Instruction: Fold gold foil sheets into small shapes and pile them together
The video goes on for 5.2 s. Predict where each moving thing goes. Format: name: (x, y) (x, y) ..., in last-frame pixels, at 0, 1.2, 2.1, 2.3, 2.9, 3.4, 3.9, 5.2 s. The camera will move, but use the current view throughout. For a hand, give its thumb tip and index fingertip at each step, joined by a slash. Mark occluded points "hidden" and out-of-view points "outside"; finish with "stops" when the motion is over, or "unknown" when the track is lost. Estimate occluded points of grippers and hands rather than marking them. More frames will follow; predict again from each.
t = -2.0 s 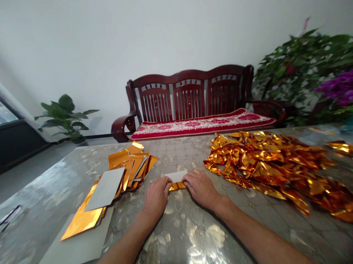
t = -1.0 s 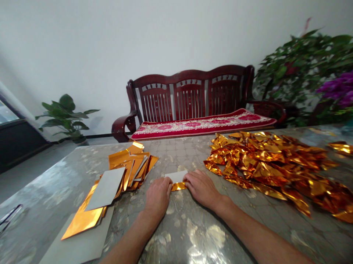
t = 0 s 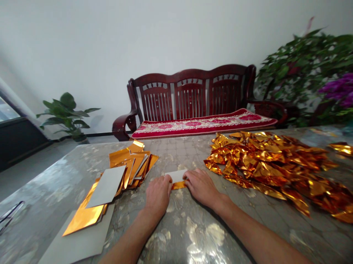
gold foil sheet with grey back: (178, 180) (178, 179) (177, 192) (176, 193) (175, 194) (175, 194) (173, 195) (181, 178)
left hand: (170, 184)/(170, 183) (170, 200)/(172, 195) (166, 184)/(172, 182) (166, 184)/(173, 180) (166, 184)/(173, 181) (167, 184)/(173, 181) (166, 182)/(172, 178) (177, 186)/(177, 185)
right hand: (186, 181)/(185, 180) (192, 178)/(186, 173) (186, 188)/(180, 192) (183, 190)/(176, 192) (181, 190)/(174, 190) (180, 191)/(173, 191) (178, 191)/(174, 192) (186, 181)/(187, 182)

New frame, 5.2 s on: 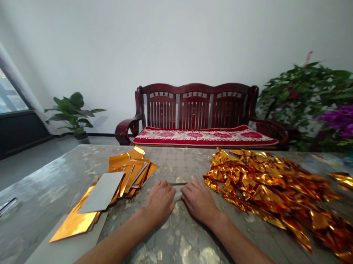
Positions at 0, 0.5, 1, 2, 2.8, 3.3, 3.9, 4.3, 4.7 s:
left hand: (174, 200)/(174, 199) (174, 197)/(177, 191) (173, 189)/(173, 192) (172, 190)/(172, 196) (170, 190)/(169, 194) (170, 190)/(169, 193) (176, 200)/(180, 196) (175, 203)/(180, 194) (170, 206)/(176, 198)
right hand: (183, 196)/(184, 197) (185, 192)/(182, 190) (186, 187)/(184, 189) (188, 188)/(187, 192) (188, 187)/(187, 191) (188, 187)/(187, 190) (187, 187)/(188, 190) (182, 189)/(187, 188) (189, 185)/(190, 186)

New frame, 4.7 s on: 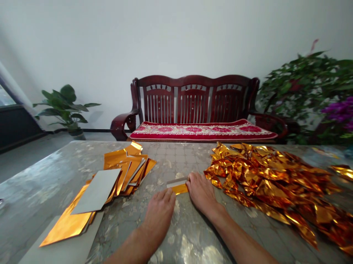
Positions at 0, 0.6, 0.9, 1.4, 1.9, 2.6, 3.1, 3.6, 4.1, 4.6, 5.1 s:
left hand: (170, 203)/(176, 194) (170, 194)/(178, 192) (175, 193)/(176, 192) (178, 191)/(178, 194) (170, 188)/(178, 187) (167, 190)/(177, 189) (168, 189)/(176, 190) (169, 190)/(175, 190) (173, 188)/(173, 190) stops
right hand: (189, 181)/(191, 182) (181, 192)/(183, 194) (182, 187)/(183, 192) (182, 190)/(183, 192) (185, 186)/(184, 189) (182, 186)/(183, 189) stops

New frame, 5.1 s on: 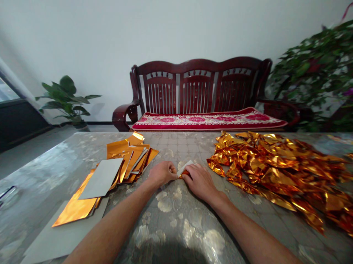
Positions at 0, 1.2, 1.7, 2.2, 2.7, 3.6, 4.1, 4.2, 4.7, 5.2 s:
left hand: (176, 177)/(174, 176) (175, 177)/(173, 174) (176, 178)/(174, 176) (176, 177)/(175, 175) (178, 175)/(177, 173) (184, 176)/(181, 178) stops

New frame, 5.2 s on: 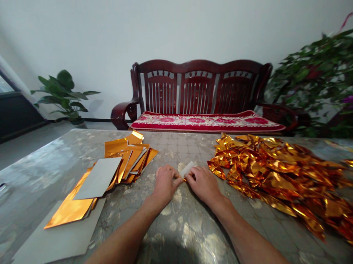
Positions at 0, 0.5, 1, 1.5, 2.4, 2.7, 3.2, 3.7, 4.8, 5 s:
gold foil sheet with grey back: (185, 172) (185, 171) (185, 171) (187, 171) (188, 171) (186, 173) (184, 178) (185, 179) (185, 174) (184, 174)
left hand: (181, 178)/(179, 181) (181, 177)/(179, 180) (181, 178)/(179, 181) (183, 179)/(187, 180) (188, 188)/(188, 187) (187, 185)/(186, 185) (180, 177)/(182, 178) (184, 181)/(185, 183) (182, 187)/(185, 185) (181, 186)/(181, 186)
right hand: (188, 174)/(191, 179) (188, 174)/(191, 180) (188, 174)/(193, 177) (190, 171)/(194, 173) (193, 172)/(194, 174) (192, 175)/(192, 179) (193, 178)/(187, 180) (196, 186)/(189, 182) (192, 184)/(189, 181) (189, 185)/(187, 182)

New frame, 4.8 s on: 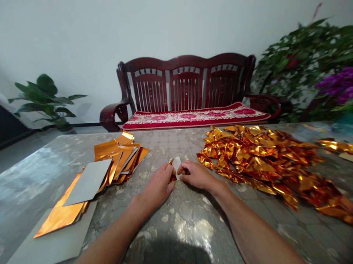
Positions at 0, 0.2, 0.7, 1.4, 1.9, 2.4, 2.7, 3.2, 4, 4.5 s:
right hand: (183, 177)/(180, 175) (180, 178)/(178, 176) (177, 175)/(179, 177) (184, 175)/(182, 175) (183, 176)/(181, 175) (184, 179)/(180, 174) (184, 180)/(180, 174) (185, 179)/(180, 174) (184, 179)/(180, 175) (183, 179)/(179, 174)

